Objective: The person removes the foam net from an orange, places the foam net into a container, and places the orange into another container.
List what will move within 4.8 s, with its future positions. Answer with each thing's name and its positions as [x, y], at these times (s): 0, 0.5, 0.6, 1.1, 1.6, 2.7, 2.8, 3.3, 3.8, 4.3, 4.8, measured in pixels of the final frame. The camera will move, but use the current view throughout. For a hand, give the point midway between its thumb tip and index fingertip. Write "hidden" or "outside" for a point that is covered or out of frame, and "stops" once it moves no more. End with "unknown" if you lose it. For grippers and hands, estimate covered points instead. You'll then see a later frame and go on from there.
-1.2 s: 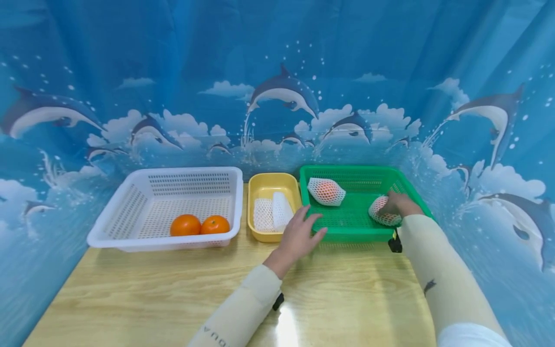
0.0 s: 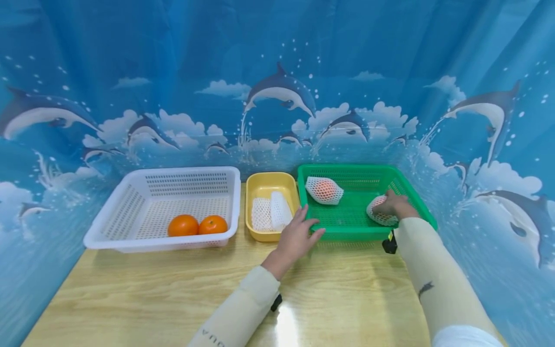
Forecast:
orange: [382, 210] [375, 206] [373, 205] [361, 198] [347, 195] [309, 215] [308, 216] [300, 212] [288, 207] [286, 212] [287, 222]
white foam net: [381, 210] [374, 206] [372, 205] [359, 198] [344, 195] [308, 215] [306, 215] [301, 210] [290, 202] [287, 207] [287, 219]
left hand: [321, 225] [321, 225] [321, 225] [320, 225] [316, 217] [300, 200] [301, 203] [288, 202] [274, 195] [271, 201] [277, 207]
right hand: [381, 200] [374, 199] [373, 198] [360, 195] [345, 194] [307, 215] [306, 216] [302, 203] [304, 194] [285, 207] [283, 221]

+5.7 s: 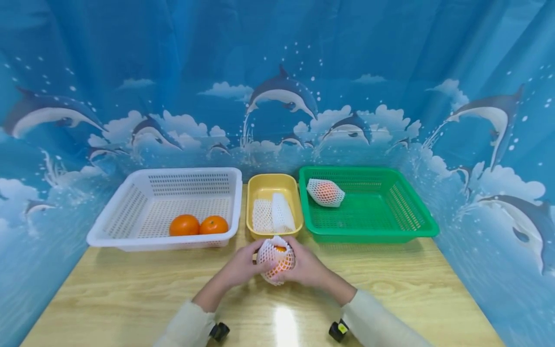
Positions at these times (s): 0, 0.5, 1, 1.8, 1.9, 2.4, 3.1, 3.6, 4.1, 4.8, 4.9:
left hand: [275, 252] [274, 258] [276, 260] [272, 260] [271, 260] [273, 259] [274, 262] stops

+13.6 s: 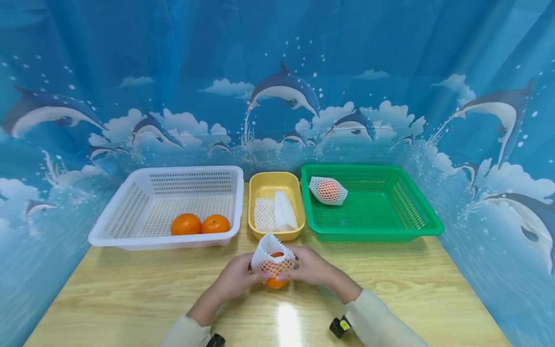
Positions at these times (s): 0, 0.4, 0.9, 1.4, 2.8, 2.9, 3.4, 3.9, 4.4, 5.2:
white foam net: [273, 256] [273, 255] [272, 256] [271, 254] [272, 254] [271, 254] [270, 252] [272, 251] [274, 242] [265, 205]
right hand: [273, 265] [273, 266] [274, 265] [273, 261] [276, 261] [275, 260] [281, 250] [285, 246] [289, 238] [280, 206]

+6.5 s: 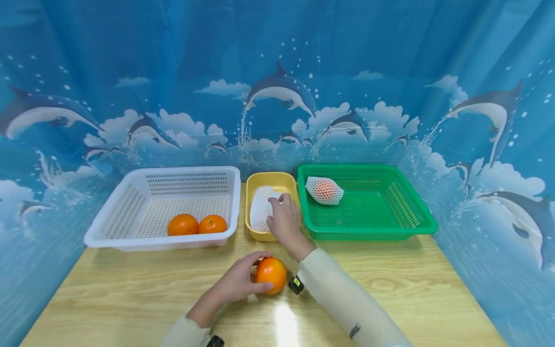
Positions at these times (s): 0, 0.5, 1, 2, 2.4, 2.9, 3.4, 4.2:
orange: [271, 276] [270, 276] [271, 276] [270, 276] [270, 275] [270, 277] [267, 277] [215, 249]
left hand: [272, 271] [272, 272] [272, 272] [272, 271] [271, 271] [271, 272] [268, 271] [217, 242]
right hand: [267, 207] [250, 213] [251, 220] [255, 223] [251, 216] [229, 213] stops

